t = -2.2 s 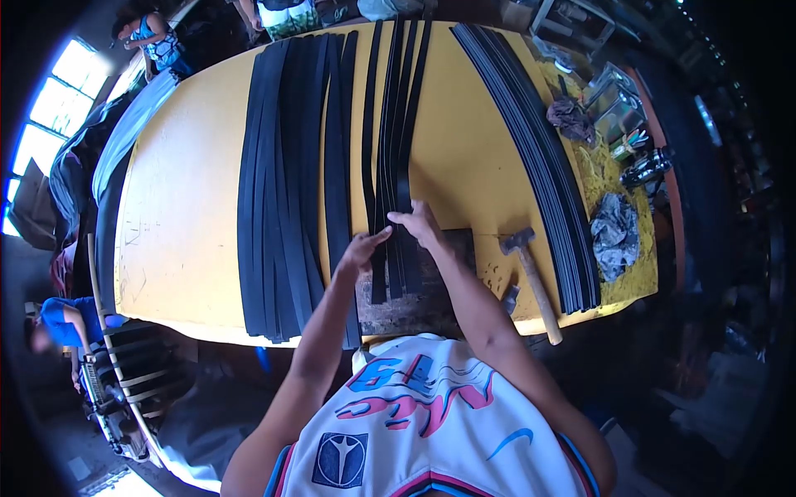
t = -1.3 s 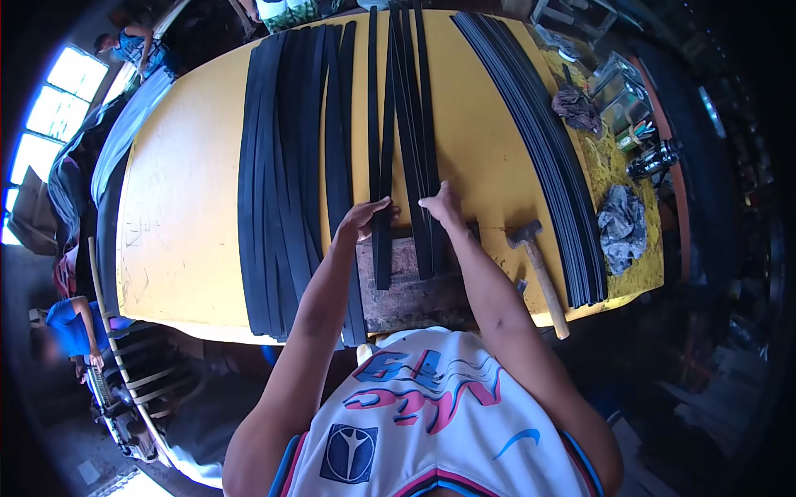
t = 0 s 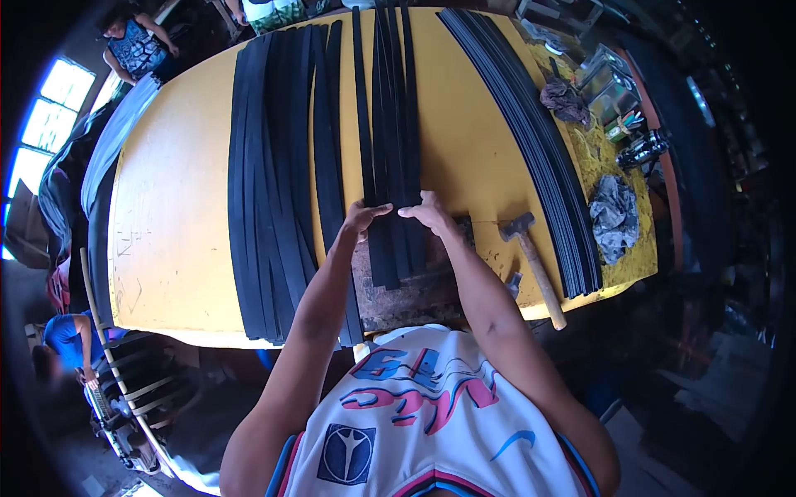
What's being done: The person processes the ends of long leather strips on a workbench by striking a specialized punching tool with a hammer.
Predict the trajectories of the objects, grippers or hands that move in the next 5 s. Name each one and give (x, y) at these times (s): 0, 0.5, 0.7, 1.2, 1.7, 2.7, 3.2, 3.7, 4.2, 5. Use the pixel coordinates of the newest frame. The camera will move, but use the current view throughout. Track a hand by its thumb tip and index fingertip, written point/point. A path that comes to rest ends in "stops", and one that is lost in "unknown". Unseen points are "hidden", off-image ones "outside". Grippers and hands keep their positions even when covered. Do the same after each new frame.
metal end punch: (514, 285) (514, 285) (514, 285) (514, 285) (514, 285) (514, 285) (514, 285) (514, 285) (512, 277) (401, 339)
bunch of black leather strips: (389, 147) (392, 145) (394, 148) (397, 150) (401, 144) (400, 146) (398, 151) (400, 163) (399, 152) (399, 152)
left hand: (393, 206)/(385, 202) (389, 207)/(382, 204) (389, 207)/(376, 201) (439, 284)/(431, 238) (435, 283)/(424, 233) (390, 290)/(380, 249) (389, 291)/(378, 250) (390, 295)/(378, 251) (404, 300)/(399, 280) (414, 331)/(415, 329)
right hand: (399, 215)/(416, 195) (414, 225)/(428, 209) (422, 223)/(432, 211) (437, 212)/(451, 199) (444, 220)/(453, 210) (402, 279)/(399, 260) (400, 279)/(397, 271) (443, 286)/(450, 277) (508, 278)/(520, 267) (529, 275)/(542, 256)

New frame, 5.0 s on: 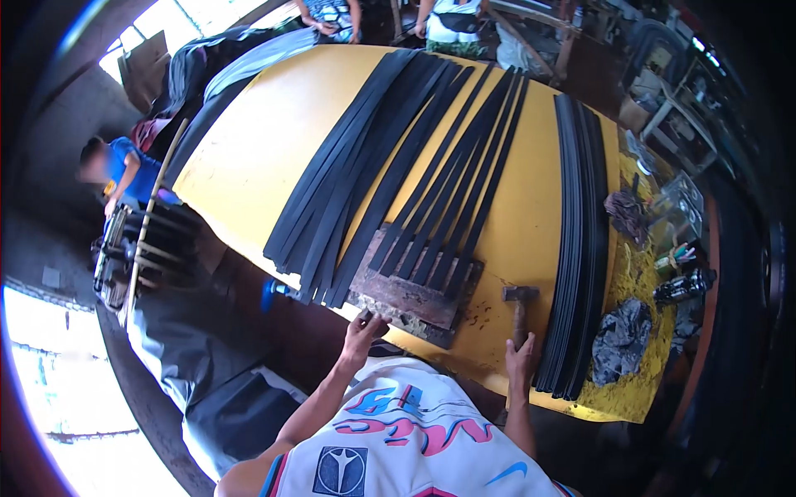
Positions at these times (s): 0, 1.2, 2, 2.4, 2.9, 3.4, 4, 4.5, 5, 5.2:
wooden-handled hammer: (520, 326) (389, 317) (387, 321) (387, 320) (327, 287) (368, 316) (397, 326) (396, 328) (390, 322) (373, 295)
metal end punch: (366, 318) (372, 250) (372, 249) (372, 251) (363, 261) (364, 270) (382, 258) (381, 258) (378, 263) (376, 266)
left hand: (378, 314)/(381, 316) (374, 261)/(378, 260) (375, 261)/(379, 259) (373, 264)/(378, 261) (364, 273)/(374, 260) (360, 283)/(367, 279) (384, 270)/(390, 267) (383, 271)/(388, 269) (380, 274)/(386, 270) (377, 277)/(385, 268)
right hand: (509, 342)/(531, 333) (372, 321)/(377, 339) (371, 321)/(376, 340) (372, 322)/(380, 337) (292, 276)/(310, 276) (345, 324)/(358, 339) (380, 333)/(392, 345) (380, 331)/(390, 347) (373, 330)/(385, 343) (343, 309)/(358, 319)

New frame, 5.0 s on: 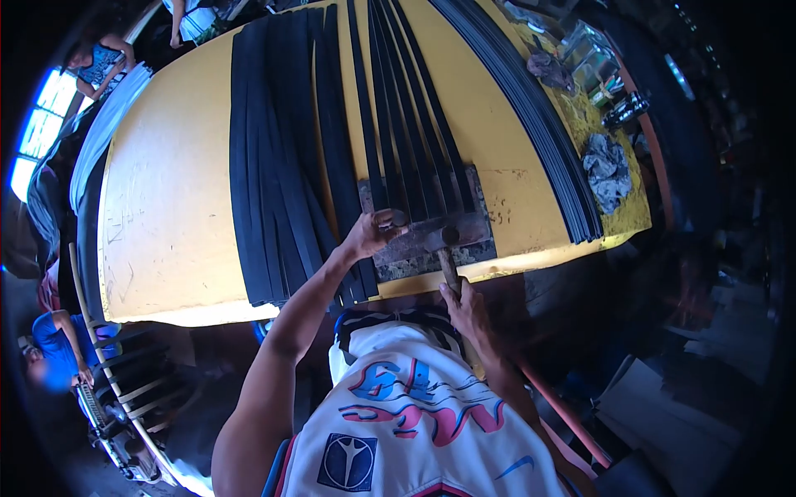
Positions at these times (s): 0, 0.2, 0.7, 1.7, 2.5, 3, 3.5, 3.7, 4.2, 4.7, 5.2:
wooden-handled hammer: (448, 267) (461, 245) (442, 272) (466, 266) (609, 246) (476, 253) (476, 256) (476, 257) (556, 216) (492, 254) (491, 255)
metal end punch: (398, 220) (399, 224) (397, 231) (415, 202) (417, 215) (428, 198) (430, 198) (432, 198) (437, 208) (440, 207) (449, 191)
left hand: (406, 230)/(406, 222) (405, 235)/(404, 222) (402, 240)/(401, 228) (425, 212)/(422, 206) (424, 225)/(420, 207) (438, 208)/(431, 208) (440, 207)/(435, 202) (440, 209)/(438, 200) (442, 219)/(439, 203) (449, 215)/(446, 207) (459, 200)/(453, 195)
right hand: (443, 286)/(454, 290) (450, 280)/(457, 279) (435, 291)/(445, 303) (463, 278)/(469, 289) (504, 242)/(495, 240) (472, 269)/(478, 284) (473, 270)/(481, 281) (472, 271)/(481, 282) (530, 243)/(521, 244) (484, 272)/(489, 281) (486, 273)/(496, 278)

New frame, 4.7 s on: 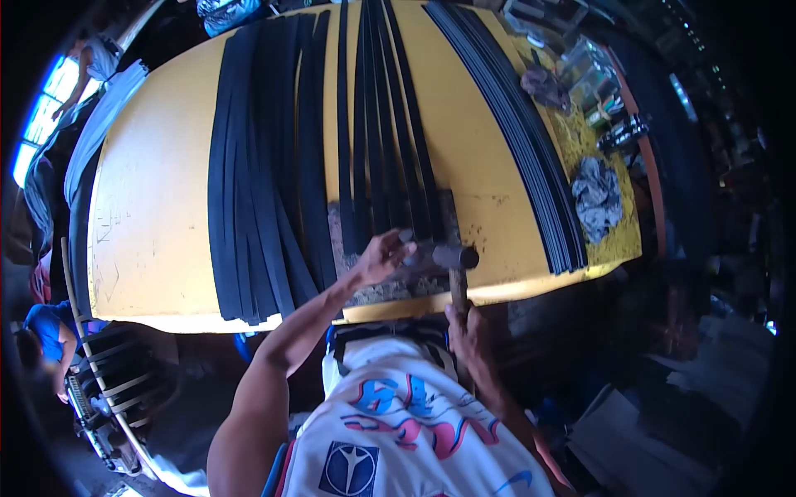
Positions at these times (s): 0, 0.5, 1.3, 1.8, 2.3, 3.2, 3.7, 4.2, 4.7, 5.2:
wooden-handled hammer: (458, 288) (457, 287) (455, 290) (455, 289) (457, 290) (465, 287) (463, 291) (461, 292) (472, 283) (465, 267)
metal end punch: (405, 237) (418, 220) (421, 219) (421, 219) (423, 225) (435, 235) (439, 221) (441, 220) (442, 231) (443, 235)
left hand: (414, 247)/(413, 237) (428, 229)/(423, 223) (429, 230)/(425, 222) (429, 229)/(425, 222) (427, 236)/(427, 225) (439, 244)/(434, 234) (446, 232)/(442, 224) (448, 231)/(445, 222) (445, 241)/(444, 225) (447, 248)/(445, 228)
right hand: (447, 308)/(453, 315) (451, 306)/(464, 309) (450, 310)/(461, 310) (448, 313)/(459, 309) (452, 310)/(460, 308) (460, 303)/(467, 314) (463, 314)/(467, 309) (466, 324)/(461, 303) (472, 305)/(473, 303) (470, 286)/(477, 292)

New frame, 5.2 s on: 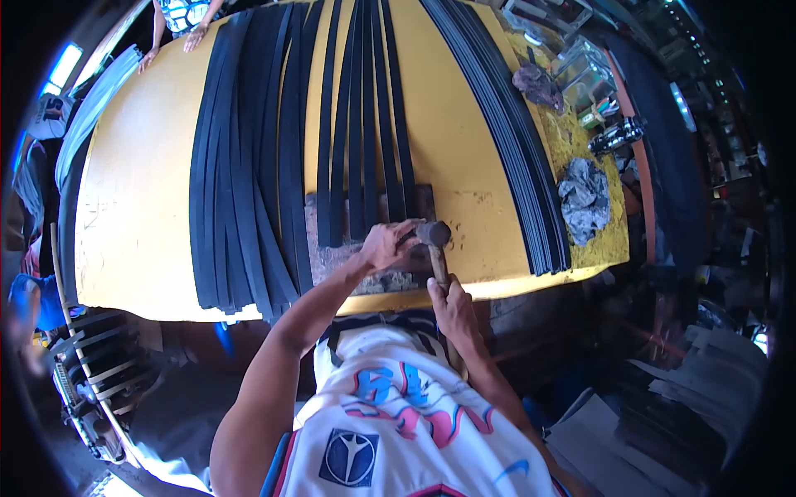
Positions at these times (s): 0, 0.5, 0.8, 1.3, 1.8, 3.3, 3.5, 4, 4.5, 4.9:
wooden-handled hammer: (439, 265) (497, 226) (496, 213) (501, 230) stops
metal end punch: (418, 231) (476, 253) (483, 248) (478, 255) stops
bunch of black leather strips: (363, 124) (363, 124) (363, 124) (361, 118) (357, 109) (363, 88) (378, 102) (512, 200) (549, 143) (521, 132)
left hand: (422, 244)/(421, 224) (481, 264)/(476, 255) (487, 258)/(479, 246) (325, 183)/(309, 175) (346, 176)/(333, 173) (368, 125)/(388, 135) (367, 92)/(389, 88) (403, 57)/(429, 60) (535, 43)/(531, 45) (504, 71)/(482, 52)
right hand: (441, 285)/(449, 292) (494, 241)/(506, 238) (495, 222)/(512, 207) (402, 183)/(414, 166) (381, 177)/(400, 169) (366, 166)/(383, 153) (403, 191)/(422, 169) (599, 352)/(596, 337) (586, 334)/(580, 323) (576, 316)/(573, 305)

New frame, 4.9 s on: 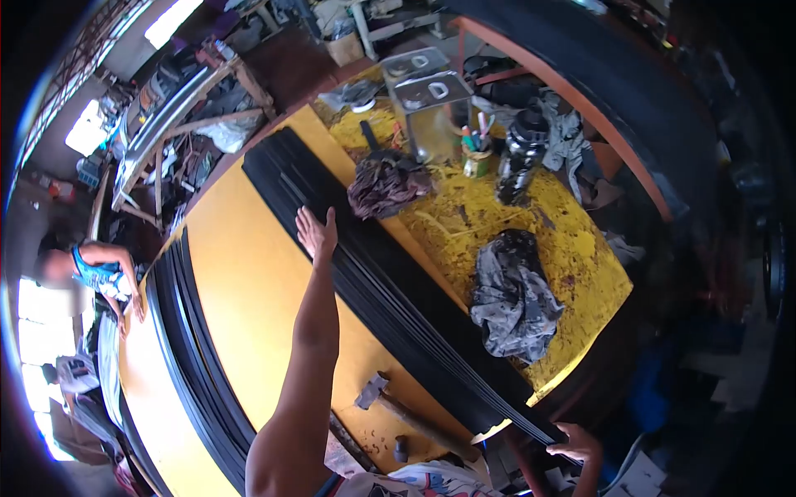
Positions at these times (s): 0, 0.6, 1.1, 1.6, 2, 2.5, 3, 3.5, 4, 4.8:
bunch of black leather strips: (379, 296) (373, 286) (407, 311) (405, 314) (362, 316) hidden hidden hidden hidden hidden
left hand: (334, 211)/(302, 208) (393, 267)/(360, 253) (428, 292)/(402, 270) (475, 333)/(449, 303) (447, 394)/(431, 366) (253, 484)/(246, 480) (255, 484)/(242, 479) (253, 484)/(242, 478) (253, 481)/(239, 476) (252, 468)/(238, 461)
right hand: (545, 452)/(551, 427) (480, 390)/(475, 377) (532, 395)/(535, 389) (522, 380)/(529, 374) (523, 379)/(529, 371) (374, 442)/(381, 429) (250, 444)/(249, 428) (249, 433)/(260, 426) (250, 431)/(258, 419) (248, 452)/(250, 444)

